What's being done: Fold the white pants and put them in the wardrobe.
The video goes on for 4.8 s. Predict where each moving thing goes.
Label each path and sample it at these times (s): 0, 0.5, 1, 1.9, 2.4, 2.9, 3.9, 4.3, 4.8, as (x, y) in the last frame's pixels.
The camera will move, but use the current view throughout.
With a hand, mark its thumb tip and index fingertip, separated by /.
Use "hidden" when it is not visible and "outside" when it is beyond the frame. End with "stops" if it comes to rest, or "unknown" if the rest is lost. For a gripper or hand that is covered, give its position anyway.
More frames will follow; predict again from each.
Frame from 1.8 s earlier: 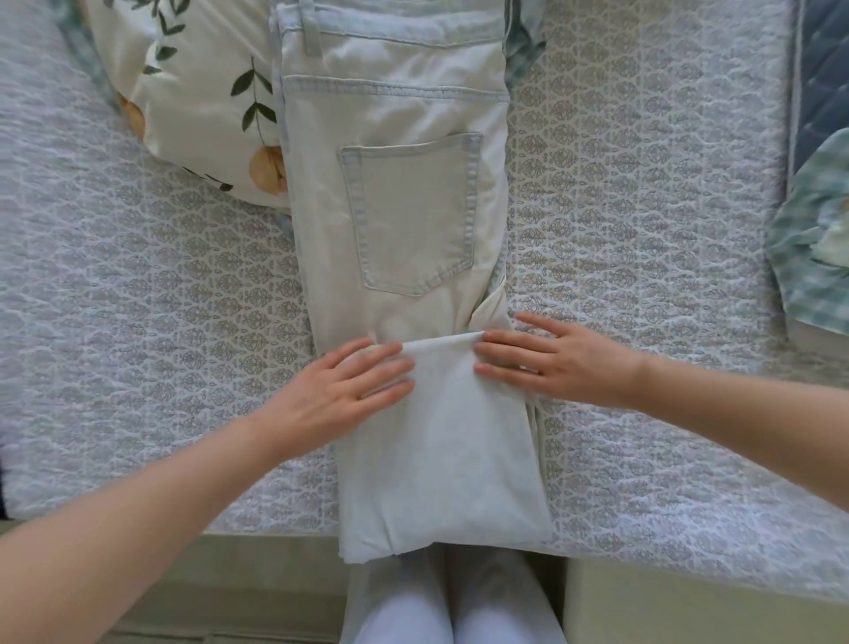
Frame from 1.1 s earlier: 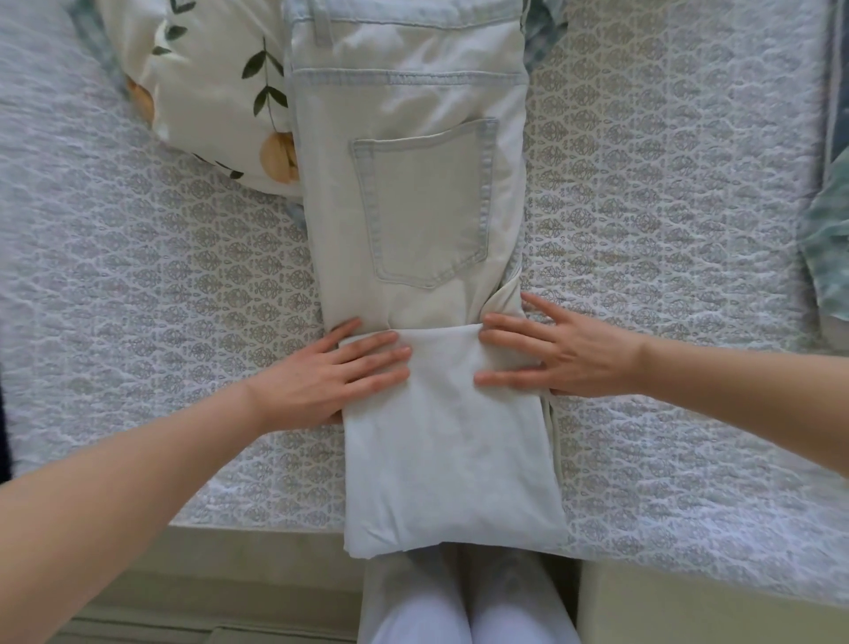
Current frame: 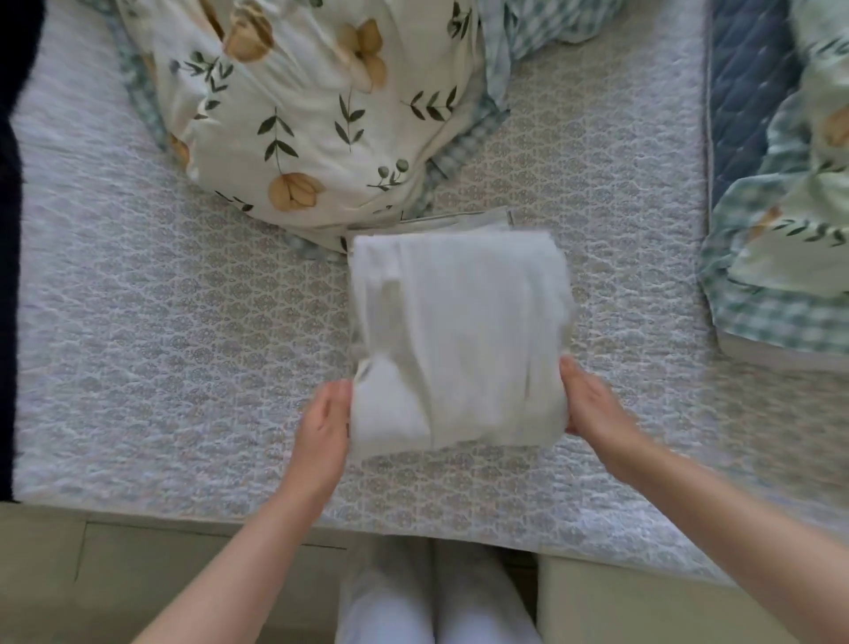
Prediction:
white denim pants: (459, 337) (448, 338) (451, 324) (443, 315) (442, 314) (443, 316) (422, 400) (201, 542) outside
left hand: (354, 383)/(375, 393) (358, 394)/(366, 388) (357, 240)/(351, 259) (344, 262)/(330, 272) (353, 368)/(363, 401) (354, 336)/(345, 346) (318, 407)/(325, 410) (72, 626)/(109, 618) outside
right hand: (558, 354)/(526, 372) (541, 334)/(530, 337) (539, 211)/(543, 225) (539, 221)/(538, 240) (542, 343)/(539, 369) (545, 318)/(542, 327) (513, 329)/(486, 363) (285, 408)/(274, 454) outside

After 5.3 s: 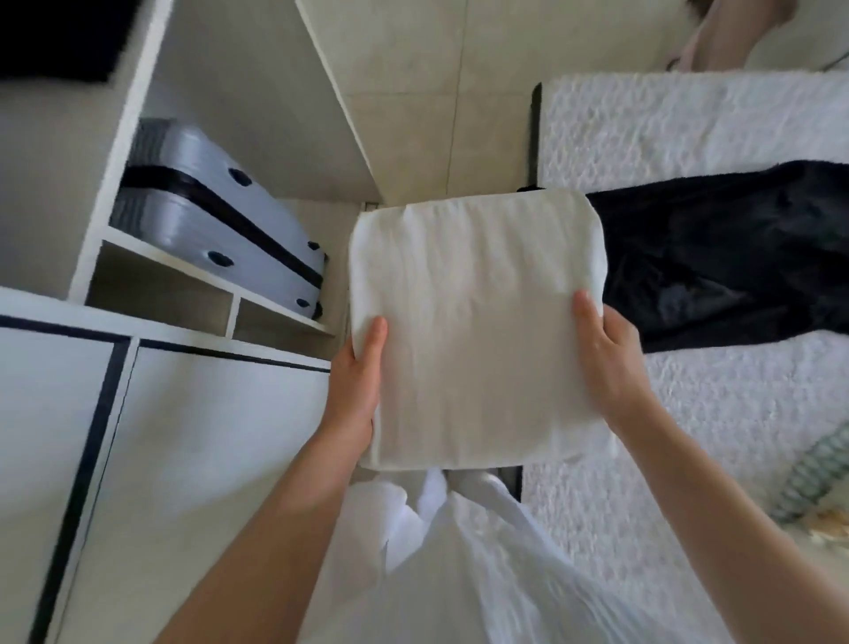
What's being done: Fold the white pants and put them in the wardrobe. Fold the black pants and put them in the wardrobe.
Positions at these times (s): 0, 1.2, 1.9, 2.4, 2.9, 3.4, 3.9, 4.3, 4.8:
white denim pants: (478, 332) outside outside outside outside outside outside outside outside
left hand: (380, 314)/(379, 319) (21, 61)/(36, 70) outside outside outside outside (83, 9)/outside (258, 32)/(245, 15) (341, 73)/(347, 64)
right hand: (581, 292)/(568, 334) outside outside outside outside outside outside outside (409, 92)/(415, 83)

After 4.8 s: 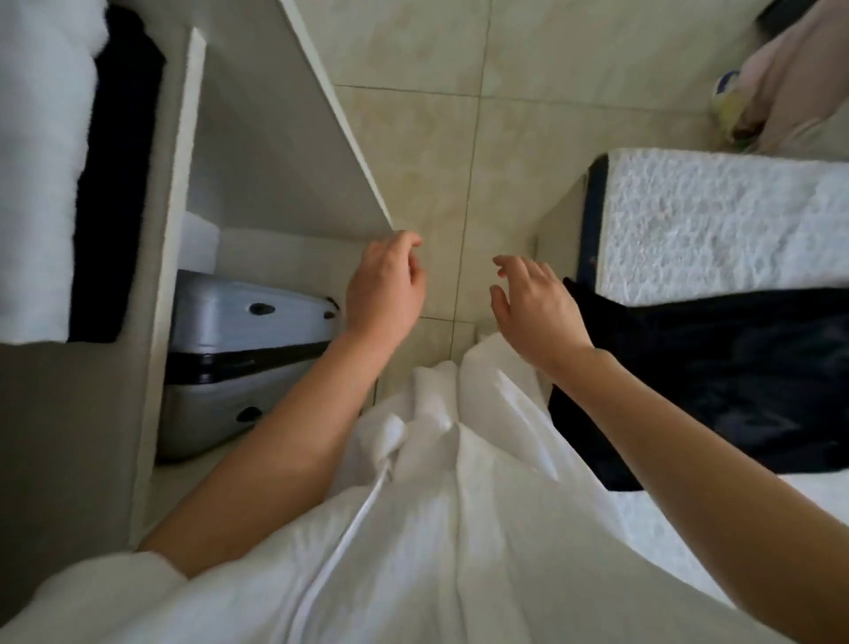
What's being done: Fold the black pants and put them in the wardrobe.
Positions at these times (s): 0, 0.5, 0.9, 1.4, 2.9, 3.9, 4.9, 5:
black drawstring pants: (743, 378) (743, 378) (743, 378) (743, 378) (751, 372) (703, 390) (682, 610) outside
left hand: (411, 261)/(417, 242) (563, 327)/(572, 316) (720, 406)/(726, 395) (818, 411)/(818, 404) outside (809, 475)/(822, 479) outside outside
right hand: (499, 289)/(501, 264) (641, 405)/(648, 384) (767, 504)/(768, 485) (837, 517)/(831, 506) outside (836, 503)/outside outside outside

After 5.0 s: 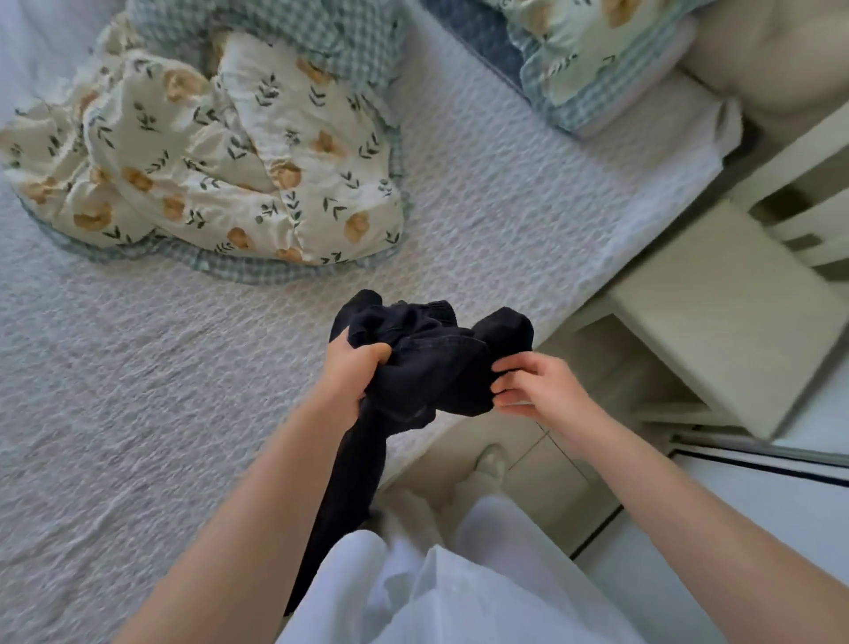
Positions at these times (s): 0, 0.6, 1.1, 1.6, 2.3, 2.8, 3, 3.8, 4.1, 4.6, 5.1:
black drawstring pants: (395, 382) (750, 273) outside hidden hidden hidden hidden hidden hidden hidden hidden
left hand: (386, 357)/(389, 331) (669, 240)/(687, 226) outside outside unknown
right hand: (513, 385)/(493, 374) outside outside unknown

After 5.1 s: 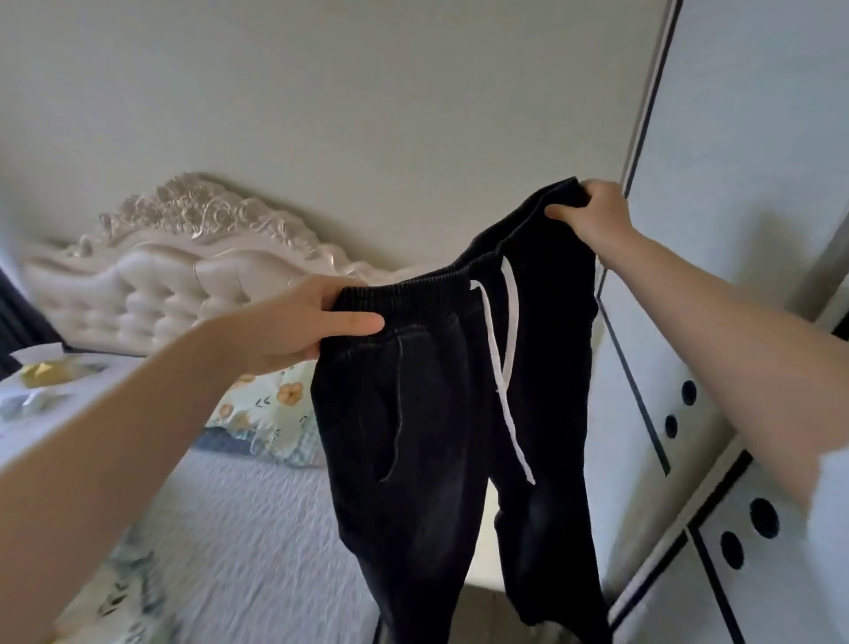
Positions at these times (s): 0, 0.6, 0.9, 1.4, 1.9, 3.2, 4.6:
black drawstring pants: (471, 425) (358, 518) (283, 543) (217, 581) (117, 615) (108, 641) (169, 604)
left hand: (382, 327)/(390, 328) (260, 507)/(264, 501) (186, 554)/(186, 549) (74, 617)/(54, 613) outside outside (281, 598)/(248, 608)
right hand: (542, 209)/(553, 204) (376, 368)/(384, 361) (310, 412)/(316, 408) (208, 459)/(212, 455) (70, 483)/(75, 476) (125, 526)/(140, 548) (302, 553)/(307, 557)

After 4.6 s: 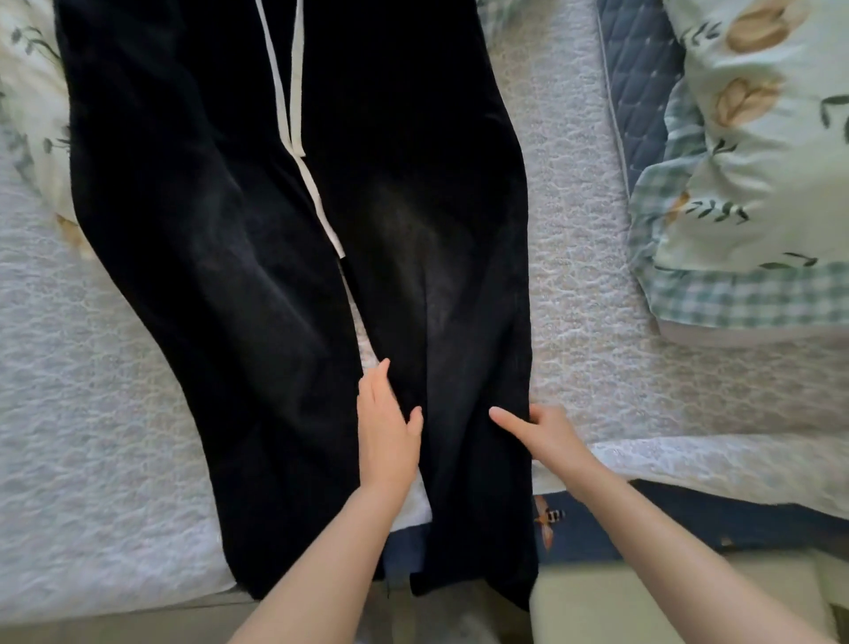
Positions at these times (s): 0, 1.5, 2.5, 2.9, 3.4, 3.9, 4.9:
black drawstring pants: (352, 232) (340, 333) (304, 320) (292, 338) (284, 368) (288, 380) (320, 334)
left hand: (418, 405)/(389, 359) (385, 600)/(383, 616) (213, 551)/(237, 551) (185, 538)/(208, 534) (165, 606)/(171, 596) outside/(153, 635) (257, 523)/(261, 484)
right hand: (491, 411)/(489, 412) (610, 603)/(621, 621) (355, 469)/(385, 439) (275, 564)/(297, 536) (310, 574)/(317, 565) (324, 617)/(330, 585) (480, 494)/(469, 497)

